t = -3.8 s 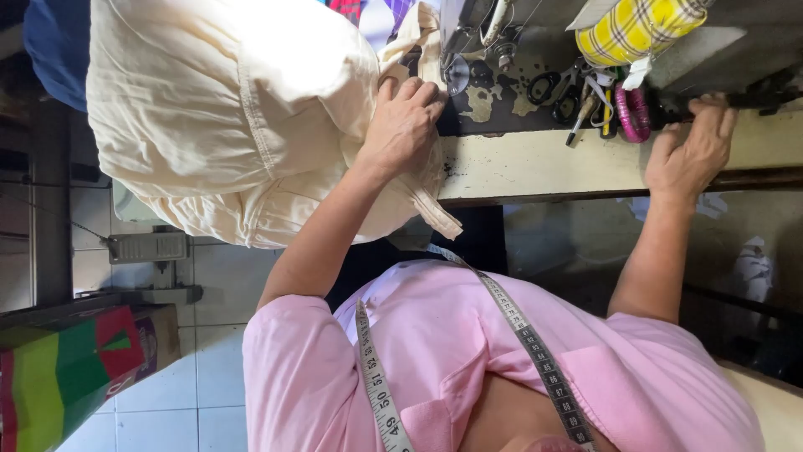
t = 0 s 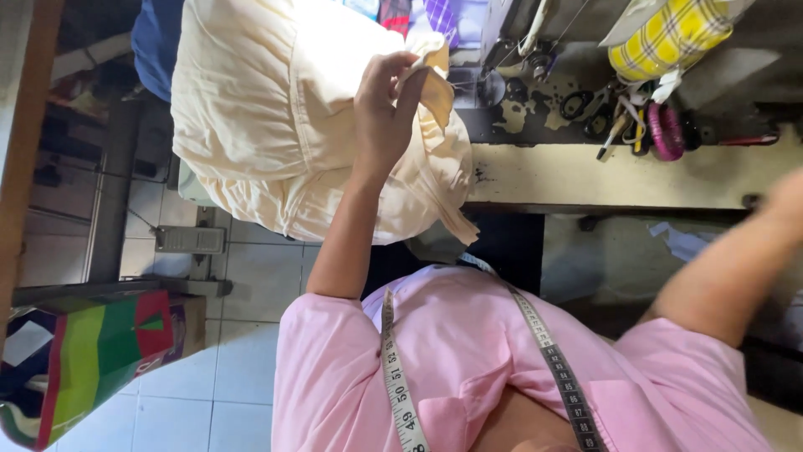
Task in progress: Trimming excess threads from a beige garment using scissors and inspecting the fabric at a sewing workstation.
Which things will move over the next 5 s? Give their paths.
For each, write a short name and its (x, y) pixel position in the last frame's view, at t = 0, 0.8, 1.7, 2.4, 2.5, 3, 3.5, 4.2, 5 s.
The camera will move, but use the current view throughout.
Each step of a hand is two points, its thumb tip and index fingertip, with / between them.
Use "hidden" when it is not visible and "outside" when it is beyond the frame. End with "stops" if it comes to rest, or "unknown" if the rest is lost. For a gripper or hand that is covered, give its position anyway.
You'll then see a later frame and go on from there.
beige garment: (314, 123) (305, 117) (312, 140) (309, 134) (307, 134) (304, 134) (302, 135) (304, 140) (307, 141)
black-handled scissors: (590, 108) (593, 102) hidden (445, 170) (445, 164) (448, 158) (436, 162) (425, 141) (431, 144)
left hand: (422, 72)/(419, 67) (581, 135)/(587, 141) (531, 144)/(550, 130) (447, 195)/(450, 188) (449, 189)/(452, 182) (454, 178)/(457, 169) (447, 185)/(443, 165) (448, 145)/(432, 135) (462, 161)/(437, 146)

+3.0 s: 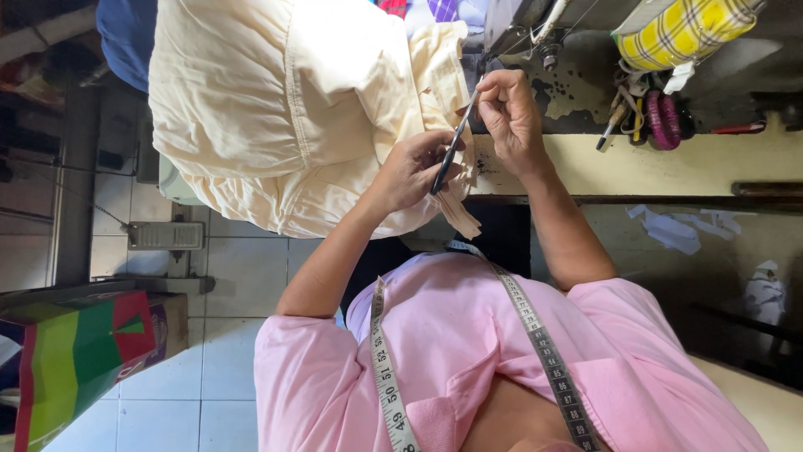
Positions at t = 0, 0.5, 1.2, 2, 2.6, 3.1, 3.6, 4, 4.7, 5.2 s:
black-handled scissors: (454, 142) (441, 146) (427, 125) (436, 128) (426, 143) (440, 181) (441, 176) (441, 168) (445, 166) (531, 195)
left hand: (462, 163)/(464, 154) (455, 170)/(451, 149) (454, 128)/(436, 117) (469, 145)/(443, 130) (452, 164)/(433, 132) (459, 212)/(464, 184) (457, 206)/(460, 180) (459, 194)/(466, 161) (466, 194)/(467, 167) (521, 223)/(541, 173)
right hand: (484, 101)/(481, 91) (481, 108)/(481, 91) (461, 196)/(474, 196) (471, 126)/(475, 127) (470, 131)/(473, 130) (465, 126)/(469, 126) (466, 124)/(469, 126) (463, 128)/(467, 130) (468, 125)/(468, 131) (642, 168)/(648, 171)

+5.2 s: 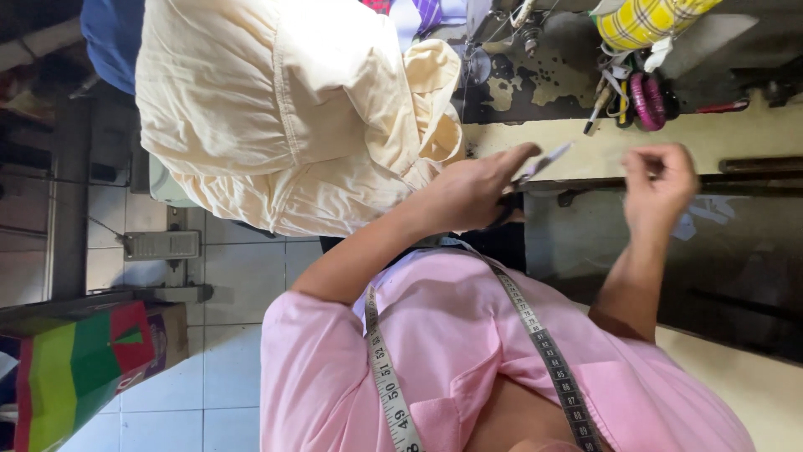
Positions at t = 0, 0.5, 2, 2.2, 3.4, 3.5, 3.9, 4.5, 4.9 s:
black-handled scissors: (521, 180) (586, 116) hidden hidden (561, 99) stops
left hand: (512, 208)/(529, 158) (558, 111)/(564, 118) (442, 135)/(428, 97) (449, 151)/(433, 112) (347, 44)/(361, 19) (345, 44)/(351, 20) (350, 40)/(362, 12) (356, 48)/(356, 29) (392, 72)/(373, 46)
right hand: (629, 149)/(635, 151) (705, 194)/(735, 187) (504, 110)/(510, 117) (537, 130)/(533, 128) (403, 109)/(401, 97) (407, 109)/(405, 100) (426, 92)/(422, 86) (422, 76)/(426, 78) (415, 92)/(423, 89)

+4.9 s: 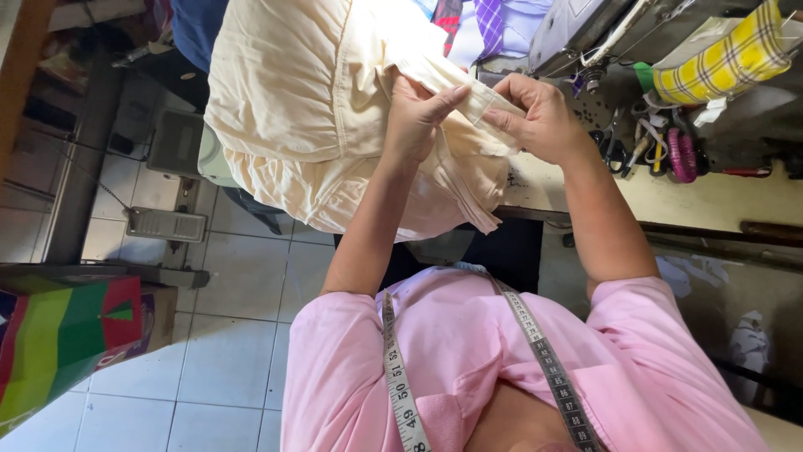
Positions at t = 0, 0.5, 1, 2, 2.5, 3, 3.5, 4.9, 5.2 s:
left hand: (466, 90)/(451, 64) (466, 91)/(446, 65) (463, 84)/(456, 65) (460, 85)/(438, 66) (463, 88)/(454, 71) (463, 89)/(455, 76) (468, 105)/(449, 81) (464, 98)/(470, 105) (459, 84)/(466, 107)
right hand: (484, 111)/(491, 110) (485, 76)/(489, 91) (475, 62)/(481, 82) (479, 76)/(485, 81) (487, 47)/(491, 61) (492, 118)/(499, 107) (498, 98)/(502, 103) (496, 80)/(498, 78) (472, 102)/(474, 85)

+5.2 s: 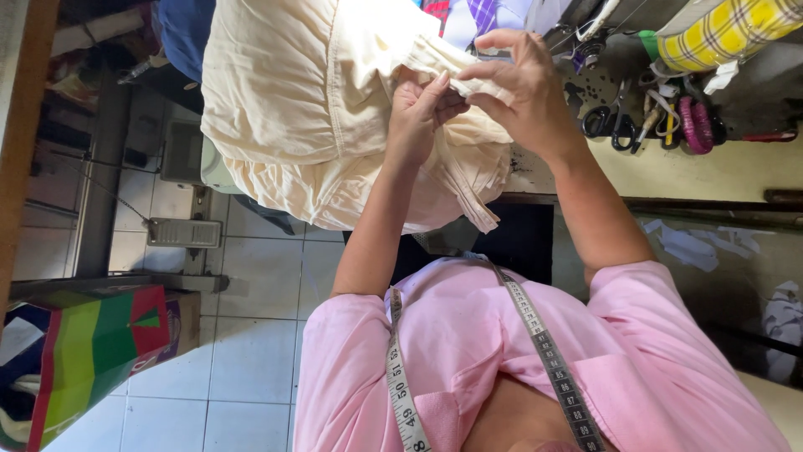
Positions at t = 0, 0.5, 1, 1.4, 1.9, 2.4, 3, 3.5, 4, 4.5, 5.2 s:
left hand: (450, 75)/(459, 97) (435, 63)/(436, 89) (441, 34)/(445, 51) (518, 118)/(487, 97) (486, 123)/(480, 101) (474, 97)/(476, 96) (445, 119)/(441, 152) (453, 72)/(460, 89) (428, 38)/(442, 35) (417, 38)/(425, 47) (457, 73)/(458, 83)
right hand: (464, 92)/(465, 75) (539, 85)/(529, 73) (500, 74)/(494, 44) (501, 60)/(515, 26) (487, 86)/(487, 43) (473, 104)/(480, 52) (472, 109)/(480, 48) (463, 112)/(470, 50) (455, 121)/(462, 54) (478, 77)/(470, 87) (509, 109)/(518, 108)

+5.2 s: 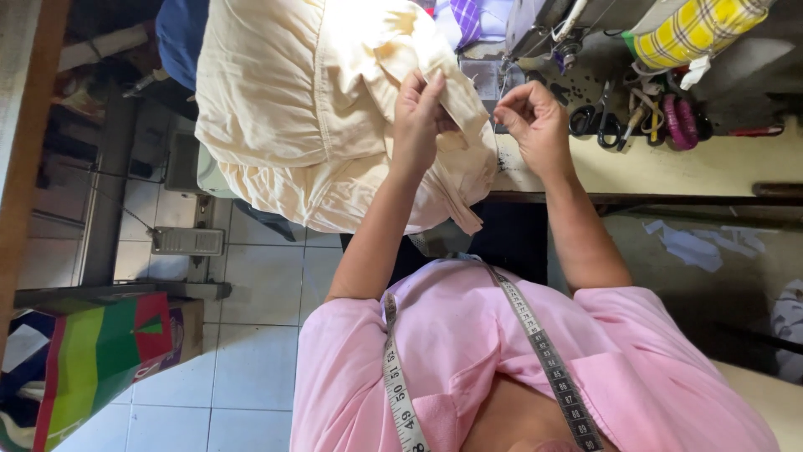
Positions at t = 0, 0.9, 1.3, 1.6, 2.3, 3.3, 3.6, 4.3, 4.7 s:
black-handled scissors: (598, 117) (591, 112) (598, 115) (602, 116) (555, 147) (431, 94) (433, 96) (437, 102) (436, 104)
left hand: (440, 76)/(442, 86) (455, 127)/(433, 120) (493, 181)/(489, 176) (526, 200)/(525, 191) (548, 185)/(548, 147) (466, 103)/(446, 91) (465, 107)/(445, 96) (468, 113)/(448, 96) (468, 117)/(449, 98)
right hand: (494, 110)/(502, 108) (568, 126)/(591, 98) (582, 128)/(588, 103) (586, 134)/(593, 107) (544, 198)/(555, 195) (473, 91)/(481, 89) (482, 79)/(487, 85) (445, 87)/(451, 63) (462, 62)/(468, 64)

